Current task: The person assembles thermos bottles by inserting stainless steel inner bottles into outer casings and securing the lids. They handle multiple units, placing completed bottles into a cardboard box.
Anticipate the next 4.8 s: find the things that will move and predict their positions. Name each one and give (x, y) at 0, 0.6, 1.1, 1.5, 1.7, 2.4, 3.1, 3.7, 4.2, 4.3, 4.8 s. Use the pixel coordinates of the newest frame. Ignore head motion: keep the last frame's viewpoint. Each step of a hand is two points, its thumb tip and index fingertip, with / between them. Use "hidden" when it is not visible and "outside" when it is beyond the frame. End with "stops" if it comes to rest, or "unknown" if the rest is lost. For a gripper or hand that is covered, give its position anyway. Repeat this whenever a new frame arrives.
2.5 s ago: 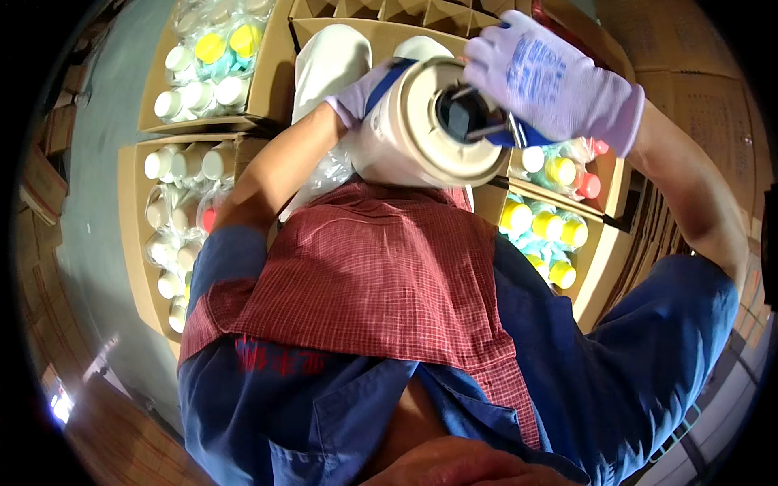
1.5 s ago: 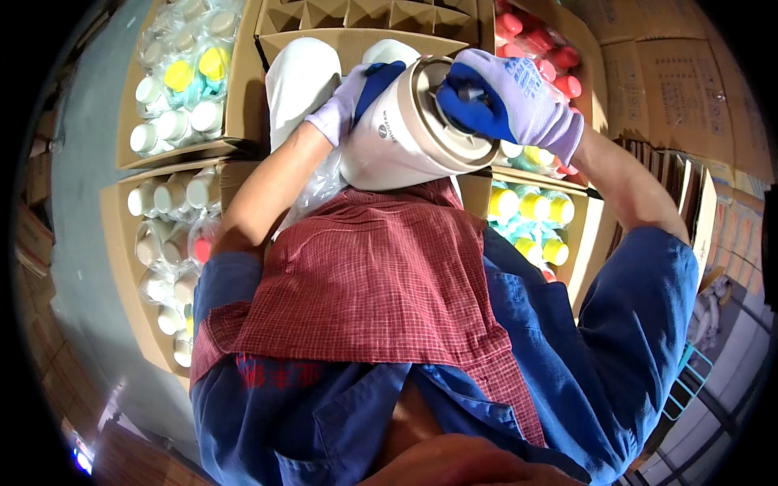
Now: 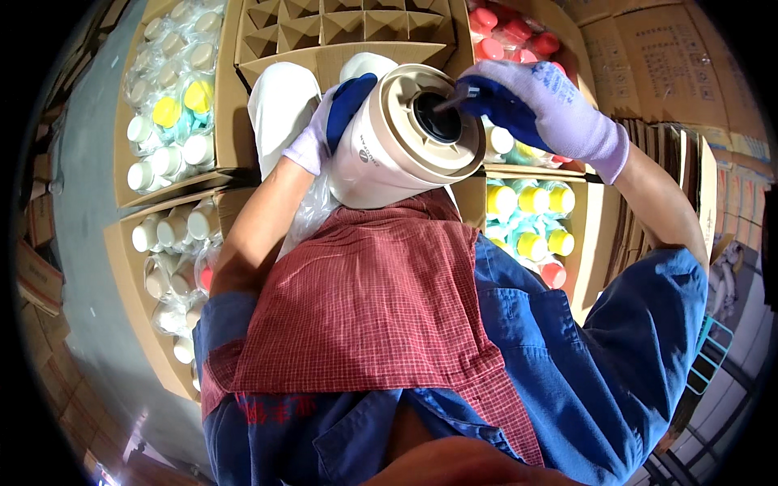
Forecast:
beige thermos: (399, 140) (401, 148) (383, 131) (361, 92) (356, 72) (353, 112) (353, 112) (353, 112) (353, 112) (353, 112) (323, 124)
two-pronged metal wrench: (457, 97) (453, 117) (439, 8) (418, 16) (403, 22) (417, 34) stops
clear plastic bag: (310, 209) (310, 209) (310, 209) (300, 188) (296, 182) (289, 166) outside (307, 16) (365, 66) (355, 59) (296, 64)
left hand: (374, 83)/(396, 88) (363, 85)/(385, 89) (348, 54)/(361, 40) (325, 78)/(331, 60) (341, 68)/(344, 45) (282, 174)/(285, 147) unknown
right hand: (483, 103)/(462, 77) (465, 130)/(461, 105) (433, 20)/(435, 39) (421, 25)/(417, 5) (407, 26)/(404, 22) (374, 13)/(351, 2) outside (376, 4)/(365, 8) (460, 120)/(439, 108) (466, 91)/(451, 79) (371, 79)/(361, 67)

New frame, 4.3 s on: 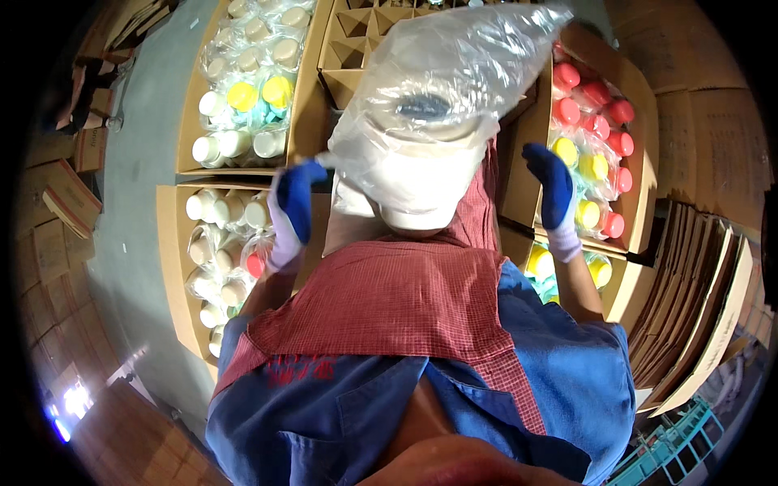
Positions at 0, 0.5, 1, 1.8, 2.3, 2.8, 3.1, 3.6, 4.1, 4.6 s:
beige thermos: (422, 162) (395, 162) (467, 189) (518, 343) (519, 378) (519, 378) (519, 378) hidden hidden hidden
clear plastic bag: (438, 103) (379, 97) (491, 156) (512, 344) (517, 381) (517, 381) (517, 381) hidden hidden hidden
teal thermos casing with yellow cap: (529, 319) (529, 319) (529, 319) (529, 319) (529, 319) (526, 324) (547, 355) (459, 257) (435, 212) (450, 155)
clear plastic bag: hidden hidden (521, 309) (521, 309) (524, 306) (526, 305) (543, 330) (463, 148) (329, 140) (343, 150)
yellow base lid with black plug: hidden hidden hidden hidden hidden hidden hidden (466, 154) (460, 129) (462, 105)
left hand: (296, 179)/(304, 155) (325, 148)/(331, 129) (477, 197)/(493, 166) (507, 281)/(525, 273) (498, 287)/(516, 280) (507, 301)/(521, 292) (506, 290)/(527, 286) (399, 80)/(425, 68) (359, 117)/(359, 86) (428, 119)/(448, 55)
right hand: (536, 162)/(525, 145) (449, 134)/(442, 114) (479, 250)/(508, 227) (498, 361)/(496, 357) (540, 303)/(542, 287) (538, 296)/(538, 295) (581, 340)/(580, 337) (538, 216)/(537, 192) (498, 126)/(478, 125) (474, 105)/(463, 72)

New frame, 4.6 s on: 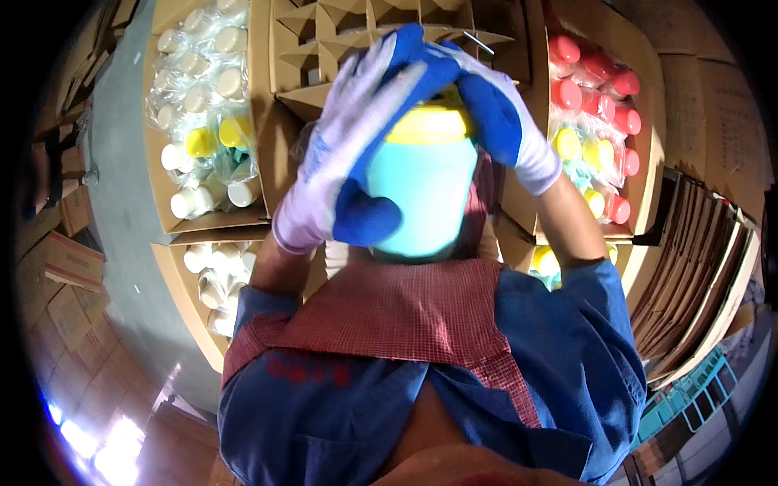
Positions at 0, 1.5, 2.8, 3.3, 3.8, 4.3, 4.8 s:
teal thermos casing with yellow cap: (419, 194) (411, 163) (409, 191) (409, 191) (408, 217) (416, 203) (416, 203)
yellow base lid with black plug: (425, 119) (403, 75) hidden (362, 68) (362, 68) (362, 36) outside
shiny silver inner bottle: outside outside outside (371, 165) (401, 176) (414, 175) (396, 185)
left hand: (378, 166)/(390, 52) (441, 98)/(435, 9) outside (360, 172)/(367, 99) (397, 185)/(422, 137) (393, 172)/(415, 130) (395, 67)/(423, 23)
right hand: (443, 110)/(420, 64) (429, 44)/(405, 24) (519, 62)/(529, 6) (419, 144)/(407, 75) (439, 146)/(418, 96) (371, 33)/(367, 17) (400, 20)/(368, 6)

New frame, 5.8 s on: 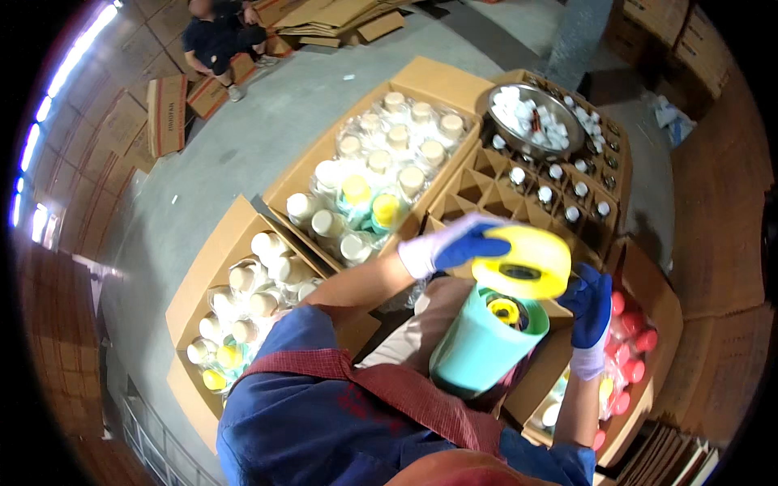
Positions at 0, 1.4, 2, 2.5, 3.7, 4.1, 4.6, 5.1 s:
teal thermos casing with yellow cap: (484, 344) (484, 344) (484, 339) (477, 335) (462, 345) (471, 348) (456, 348) (478, 342)
yellow base lid with black plug: (523, 264) (512, 289) (515, 297) (503, 294) (498, 293) (516, 307) (490, 307) (517, 300)
left hand: (515, 264)/(538, 242) (486, 280)/(506, 263) (487, 277)/(502, 270) (483, 276)/(500, 263) (461, 261)/(492, 262) (493, 301)/(513, 286) (478, 305)/(498, 295) (490, 295)/(511, 288)
right hand: (590, 276)/(563, 274) (579, 284)/(549, 281) (587, 290)/(555, 276) (578, 291)/(543, 286) (562, 294)/(536, 285) (560, 278)/(529, 270) (540, 291)/(509, 282) (562, 280)/(524, 275)

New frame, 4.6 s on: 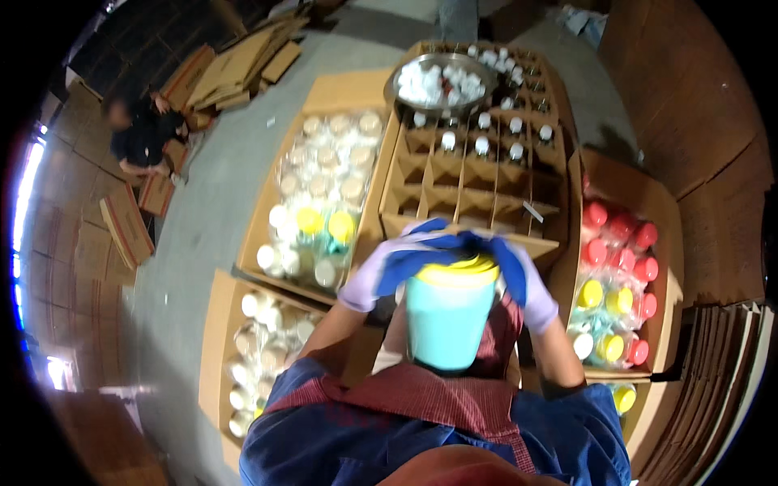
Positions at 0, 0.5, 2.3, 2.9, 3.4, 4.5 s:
two-pronged metal wrench: (532, 211) hidden (537, 205) (547, 316) (540, 342) (563, 370)
teal thermos casing with yellow cap: (450, 318) (470, 305) (464, 310) (452, 360) (447, 381) (464, 373)
yellow base lid with black plug: (457, 266) (487, 249) (481, 258) (483, 322) (484, 349) (509, 360)
left hand: (444, 269)/(460, 251) (458, 255)/(475, 240) (447, 234)/(467, 233) (432, 275)/(469, 279) (452, 316)/(489, 299) (477, 324)/(512, 300)
right hand: (506, 231)/(473, 235) (527, 212)/(489, 221) (539, 211)/(541, 215) (523, 301)/(492, 297) (543, 329)/(509, 318) (557, 355)/(533, 350)

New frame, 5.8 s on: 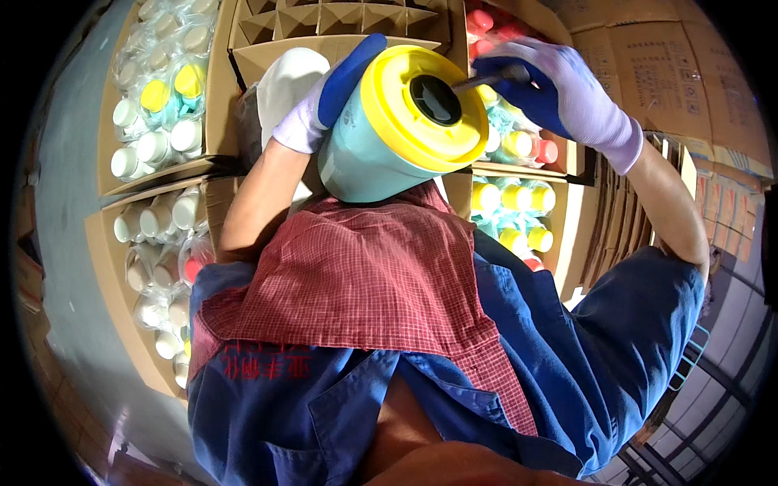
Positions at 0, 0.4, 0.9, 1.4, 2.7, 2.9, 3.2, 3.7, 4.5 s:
two-pronged metal wrench: (498, 77) (496, 119) (479, 98) (464, 109) (415, 12) (411, 5) (411, 5) hidden hidden
teal thermos casing with yellow cap: (374, 156) (375, 158) (371, 153) (371, 148) (355, 129) (355, 129) (355, 129) (342, 128) (258, 39)
clear plastic bag: (248, 119) (248, 119) (248, 119) (248, 119) (258, 82) outside (308, 25) (402, 20) (253, 26)
yellow base lid with black plug: (428, 106) (433, 115) (426, 107) (429, 103) (364, 46) (364, 46) (364, 46) (321, 45) hidden
left hand: (380, 49)/(417, 56) (371, 64)/(400, 57) (361, 54)/(394, 50) (391, 57)/(412, 55) (223, 67)/(217, 59) (316, 13)/outside (296, 52)/(276, 18) (285, 107)/(274, 72) (175, 73)/(183, 62)
right hand: (503, 77)/(480, 58) (483, 97)/(451, 95) (485, 74)/(452, 75) (466, 82)/(438, 55) (410, 4)/outside outside (446, 45)/(427, 31) (392, 78)/(375, 64) (295, 52)/(290, 32)

